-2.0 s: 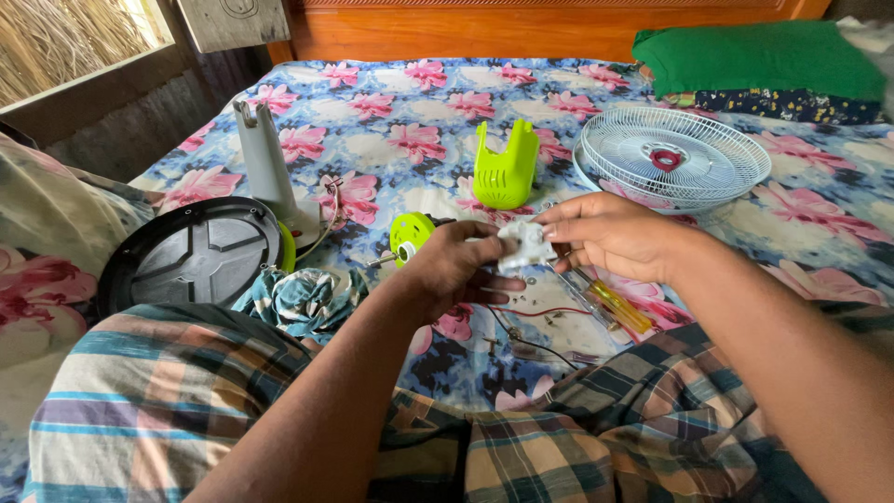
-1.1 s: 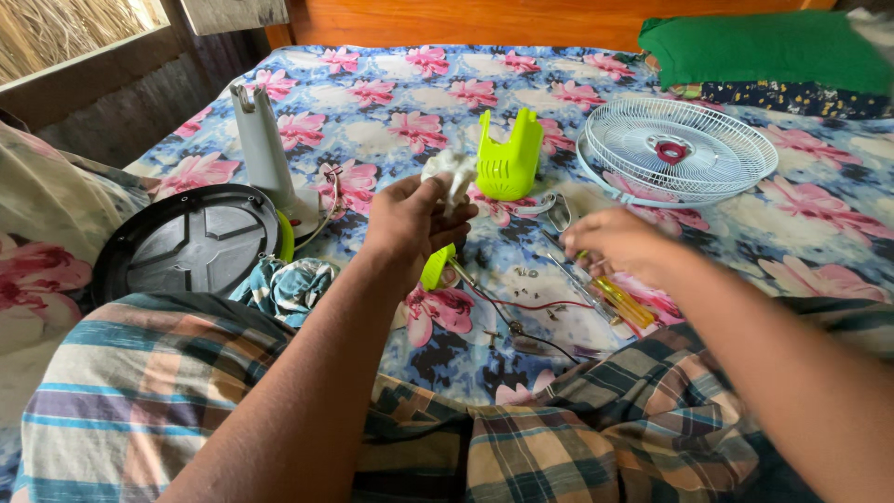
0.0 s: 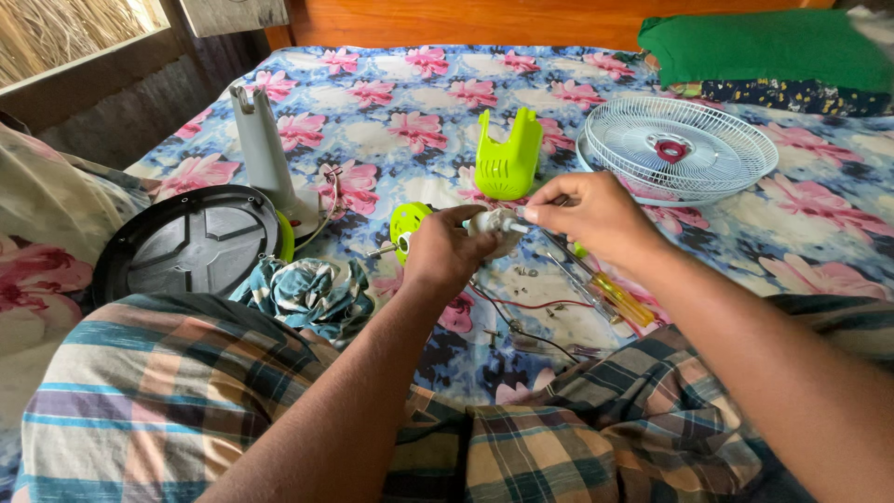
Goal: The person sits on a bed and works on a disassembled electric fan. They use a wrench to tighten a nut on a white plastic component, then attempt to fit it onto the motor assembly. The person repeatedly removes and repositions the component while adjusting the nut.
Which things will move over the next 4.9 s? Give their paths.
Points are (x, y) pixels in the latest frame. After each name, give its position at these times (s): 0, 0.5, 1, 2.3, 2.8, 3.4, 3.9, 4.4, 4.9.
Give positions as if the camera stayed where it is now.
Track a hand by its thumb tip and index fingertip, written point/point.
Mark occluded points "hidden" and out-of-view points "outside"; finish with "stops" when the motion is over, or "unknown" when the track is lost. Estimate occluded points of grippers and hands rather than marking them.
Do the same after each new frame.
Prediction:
white plastic gearbox component: (496, 228) (499, 237) (504, 239) (478, 229) (469, 217) (467, 213) (466, 214) (465, 210) (458, 202)
silver screwdriver with clear handle: (583, 288) (583, 288) (583, 288) (572, 285) (557, 199) (535, 216) (536, 219) (538, 241) (529, 239)
left hand: (493, 242)/(481, 214) (505, 250)/(487, 217) (509, 254)/(493, 223) (483, 229)/(467, 218) (476, 216)/(456, 204) (476, 214)/(452, 195) (478, 219)/(453, 190) (478, 216)/(455, 185) (473, 211)/(450, 178)
right hand: (534, 217)/(533, 215) (518, 233)/(522, 227) (522, 233)/(526, 225) (586, 304)/(590, 290) (576, 222)/(569, 211) (560, 236)/(556, 218) (568, 245)/(565, 221) (547, 236)/(544, 253) (534, 250)/(538, 248)

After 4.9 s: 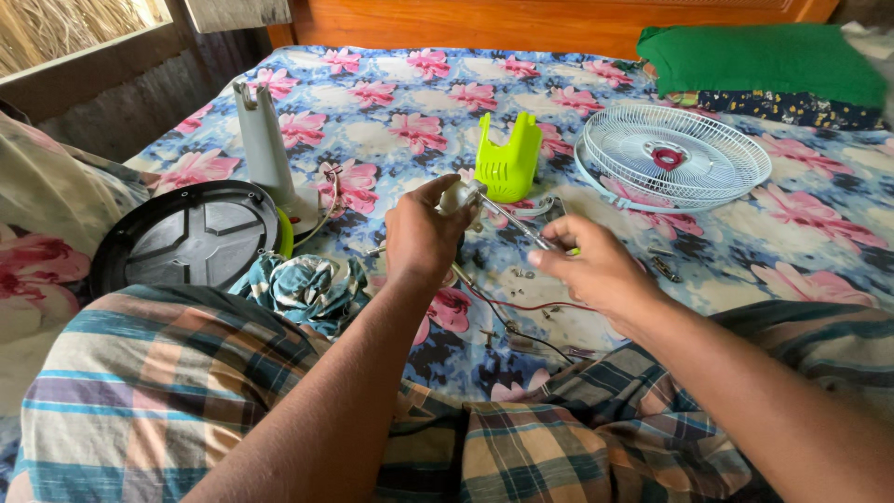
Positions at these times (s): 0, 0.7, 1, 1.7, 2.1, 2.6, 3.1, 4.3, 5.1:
white plastic gearbox component: (460, 200) (461, 199) (462, 202) (475, 205) (481, 215) (458, 196) (473, 207) (510, 206) (513, 220)
silver screwdriver with clear handle: (532, 235) (534, 234) (530, 229) (545, 251) (552, 259) (555, 256) (530, 279) (575, 179) (574, 185)
left hand: (475, 208)/(452, 176) (477, 208)/(452, 176) (479, 214)/(456, 181) (485, 219)/(472, 187) (487, 231)/(475, 202) (441, 197)/(446, 196) (458, 205)/(483, 211) (509, 210)/(504, 186) (519, 227)/(514, 200)
right hand: (534, 248)/(537, 247) (542, 230)/(520, 250) (549, 232)/(536, 246) (539, 237)/(519, 244) (541, 236)/(523, 255) (548, 283)/(545, 278) (526, 300)/(530, 292) (541, 192)/(539, 188) (543, 209)/(540, 205)

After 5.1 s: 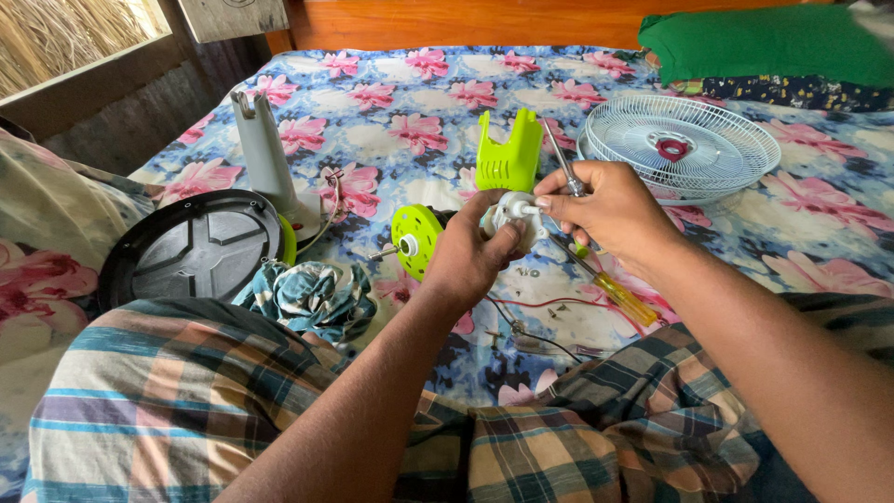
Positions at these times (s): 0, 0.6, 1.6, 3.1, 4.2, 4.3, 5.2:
white plastic gearbox component: (513, 219) (510, 220) (511, 219) (509, 221) (480, 202) stops
silver screwdriver with clear handle: (573, 182) (546, 192) (577, 180) (574, 211) (549, 202) (552, 202) (548, 221)
left hand: (518, 226)/(513, 199) (517, 227)/(508, 204) (511, 226)/(501, 202) (511, 229)/(500, 202) (484, 210)/(464, 184) (484, 213)/(461, 185) (481, 212)/(463, 170)
right hand: (542, 206)/(540, 203) (540, 212)/(543, 195) (550, 197)/(548, 201) (551, 209)/(540, 206) (570, 218)/(551, 197) (577, 219)/(558, 199) (550, 227)/(552, 233)

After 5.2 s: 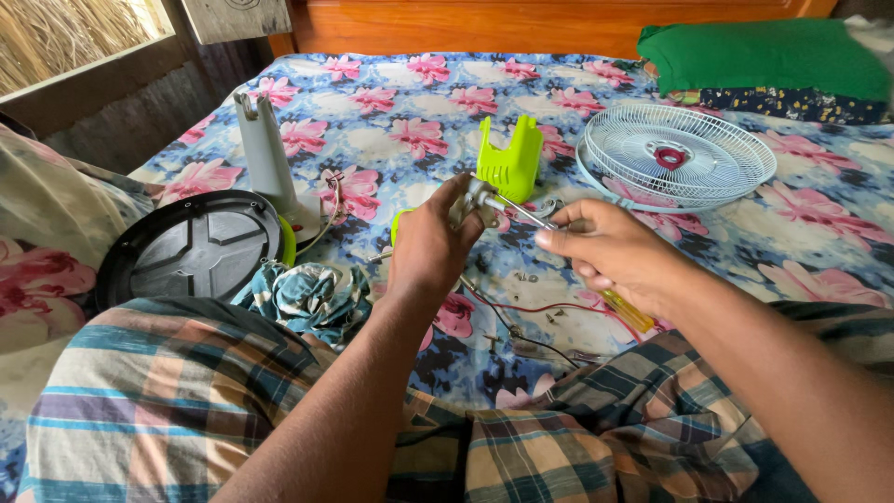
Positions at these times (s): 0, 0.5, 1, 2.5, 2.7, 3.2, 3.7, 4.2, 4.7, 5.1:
white plastic gearbox component: (476, 203) (476, 201) (468, 197) (477, 202) (480, 204) (486, 201) (490, 231) (478, 219) (478, 214) (495, 232)
silver screwdriver with clear handle: (548, 226) (551, 232) (548, 232) (541, 238) (534, 229) (556, 243) (594, 214) (552, 270) (528, 279) (545, 231)
left hand: (481, 217)/(464, 175) (478, 217)/(465, 175) (473, 212)/(459, 170) (475, 220)/(462, 176) (480, 225)/(470, 181) (488, 218)/(473, 176) (491, 236)/(467, 218) (477, 225)/(454, 212) (475, 214)/(459, 217) (493, 236)/(483, 219)
right hand: (550, 233)/(552, 239) (556, 222)/(552, 245) (549, 223)/(543, 240) (533, 232)/(521, 248) (536, 241)/(527, 251) (542, 219)/(528, 238) (581, 221)/(574, 222) (539, 287)/(535, 279) (518, 291)/(527, 286) (526, 224)/(526, 232)

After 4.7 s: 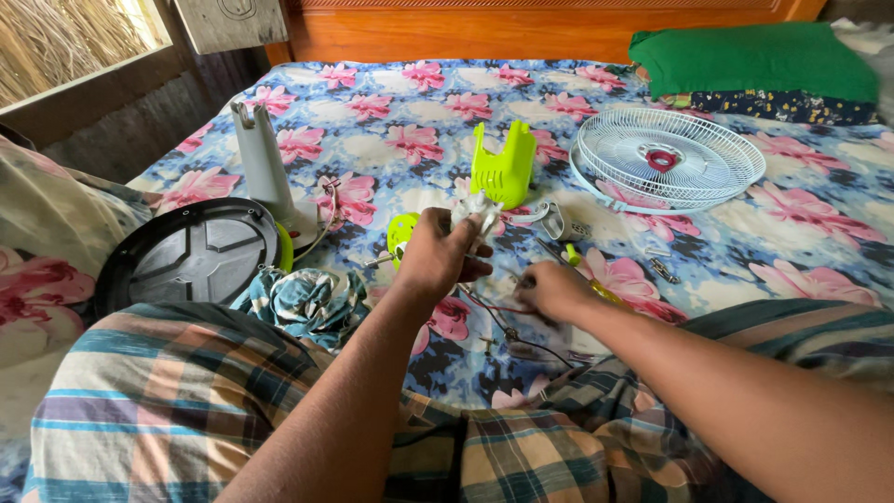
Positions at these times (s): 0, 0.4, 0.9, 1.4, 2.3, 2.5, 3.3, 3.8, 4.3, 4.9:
white plastic gearbox component: (476, 217) (493, 233) (477, 230) (477, 220) (499, 229) (499, 230) (495, 203) (514, 226) (520, 223) (509, 219)
silver screwdriver with clear handle: (525, 281) (541, 233) (525, 249) (556, 212) (540, 192) (538, 195) (542, 185) (553, 184) (563, 187) (542, 183)
left hand: (473, 216)/(457, 219) (491, 237)/(481, 221) (471, 220)/(458, 218) (488, 227)/(457, 200) (489, 220)/(475, 199) (490, 219)/(476, 198) (502, 217)/(487, 187) (512, 228)/(494, 189) (510, 206)/(496, 199) (519, 214)/(493, 189)
right hand: (516, 293)/(525, 287) (523, 225)/(523, 234) (505, 241)/(502, 247) (529, 217)/(533, 212) (518, 212)/(517, 209) (516, 214)/(516, 212) (518, 206)/(518, 201) (528, 200)/(527, 199) (537, 194)/(534, 194) (529, 209)/(526, 205)

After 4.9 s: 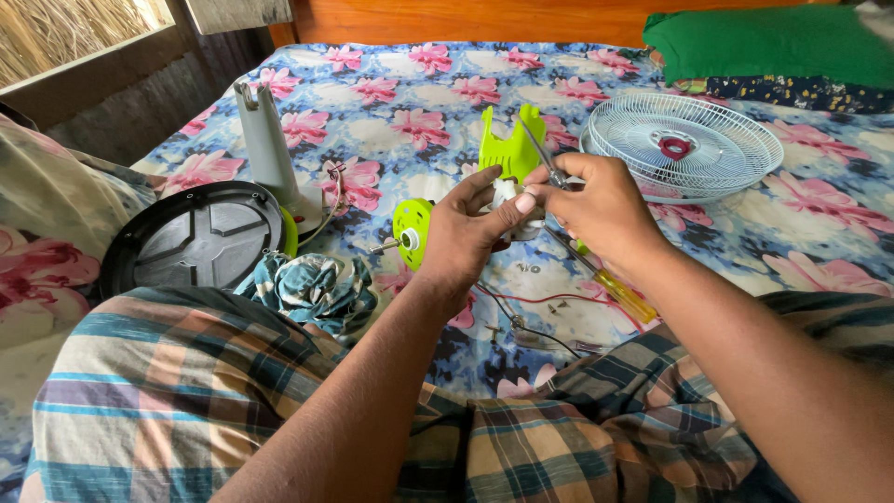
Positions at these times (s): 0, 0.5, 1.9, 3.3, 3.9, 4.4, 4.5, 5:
white plastic gearbox component: (515, 205) (512, 204) (525, 220) (525, 224) (478, 193) (463, 184) stops
silver screwdriver with clear handle: (550, 168) (544, 171) (556, 187) (556, 194) (542, 189) (532, 203) stops
left hand: (526, 200)/(499, 174) (542, 220)/(513, 171) (536, 222)/(520, 193) (539, 223)/(518, 199) (494, 195)/(464, 175) (484, 192)/(447, 167) stops
right hand: (536, 195)/(532, 190) (530, 202)/(536, 192) (536, 212)/(535, 207) (532, 207)/(531, 211) (558, 192)/(540, 173) (547, 219)/(527, 198) stops

